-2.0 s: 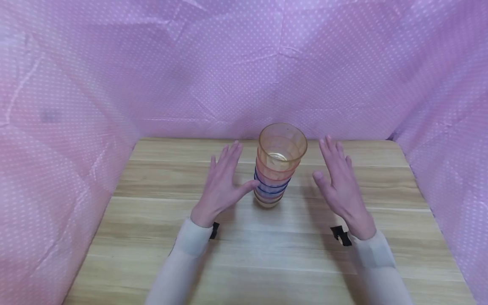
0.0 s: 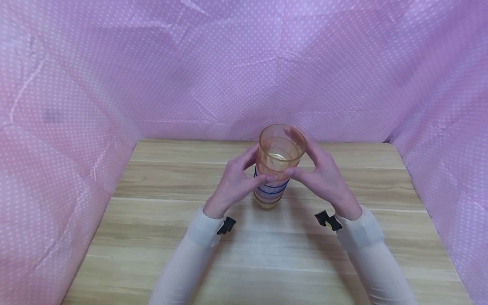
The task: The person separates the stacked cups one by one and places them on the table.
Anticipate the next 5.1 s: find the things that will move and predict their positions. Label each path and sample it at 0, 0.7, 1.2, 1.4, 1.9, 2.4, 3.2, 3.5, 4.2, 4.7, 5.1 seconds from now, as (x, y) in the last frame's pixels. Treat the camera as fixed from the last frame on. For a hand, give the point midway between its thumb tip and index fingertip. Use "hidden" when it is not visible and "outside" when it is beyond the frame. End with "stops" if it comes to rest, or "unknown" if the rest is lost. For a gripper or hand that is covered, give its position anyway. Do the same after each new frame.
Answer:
yellow translucent plastic cup: (281, 149) (281, 149) (280, 150) (280, 150) (280, 149) (281, 148) (283, 144) (285, 143) (289, 139) (298, 137) (316, 133)
right hand: (285, 148) (285, 150) (284, 151) (284, 150) (279, 149) (281, 149) (284, 145) (284, 142) (292, 137) (302, 136) (320, 132)

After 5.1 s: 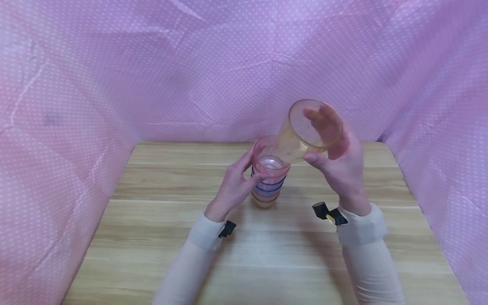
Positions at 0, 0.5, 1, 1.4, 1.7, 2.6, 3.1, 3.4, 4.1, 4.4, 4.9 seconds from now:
yellow translucent plastic cup: (309, 130) (323, 132) (327, 135) (319, 144) (312, 151) (300, 161) (294, 165) (293, 166) stops
right hand: (312, 129) (326, 130) (330, 134) (320, 143) (313, 151) (297, 158) (291, 163) (289, 164) stops

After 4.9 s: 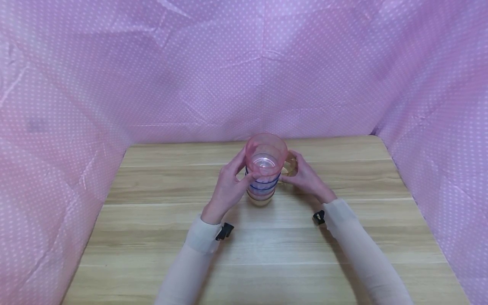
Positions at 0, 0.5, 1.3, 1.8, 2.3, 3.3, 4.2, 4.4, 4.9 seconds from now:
right hand: (283, 164) (291, 159) (298, 148) (276, 155) (270, 155) stops

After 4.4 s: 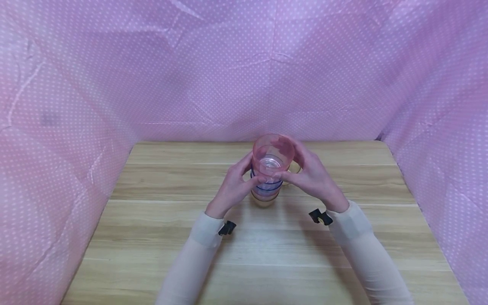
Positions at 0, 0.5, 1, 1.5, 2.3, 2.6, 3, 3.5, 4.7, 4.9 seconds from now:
pink translucent plastic cup: (272, 158) (272, 157) (274, 155) (277, 152) (286, 147) (292, 146) (302, 145) (314, 145) (332, 151) (333, 152)
right hand: (277, 157) (277, 156) (277, 155) (280, 150) (291, 146) (297, 145) (306, 146) (319, 146) (335, 152) (335, 152)

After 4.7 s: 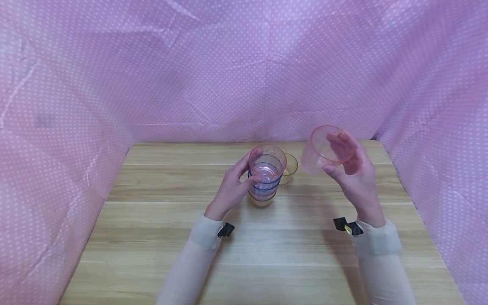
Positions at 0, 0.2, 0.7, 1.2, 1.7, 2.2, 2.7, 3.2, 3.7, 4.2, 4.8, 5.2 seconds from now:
pink translucent plastic cup: (327, 150) (328, 151) (328, 152) (326, 154) (322, 157) (319, 161) (316, 162) (314, 165) stops
right hand: (330, 151) (330, 151) (332, 153) (331, 155) (326, 157) (324, 156) (318, 159) (316, 161) (314, 164) (314, 166) (318, 162) (319, 160)

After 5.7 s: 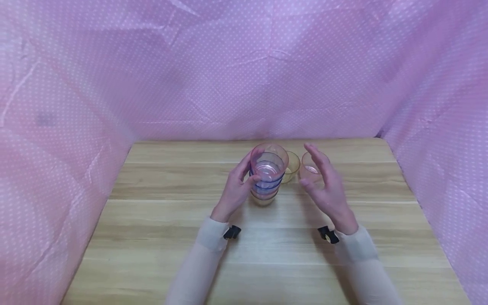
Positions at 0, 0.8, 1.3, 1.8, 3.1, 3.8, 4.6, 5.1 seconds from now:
left hand: (257, 161) (252, 160) (258, 170) stops
right hand: (303, 162) (278, 163) (277, 162) (271, 162) stops

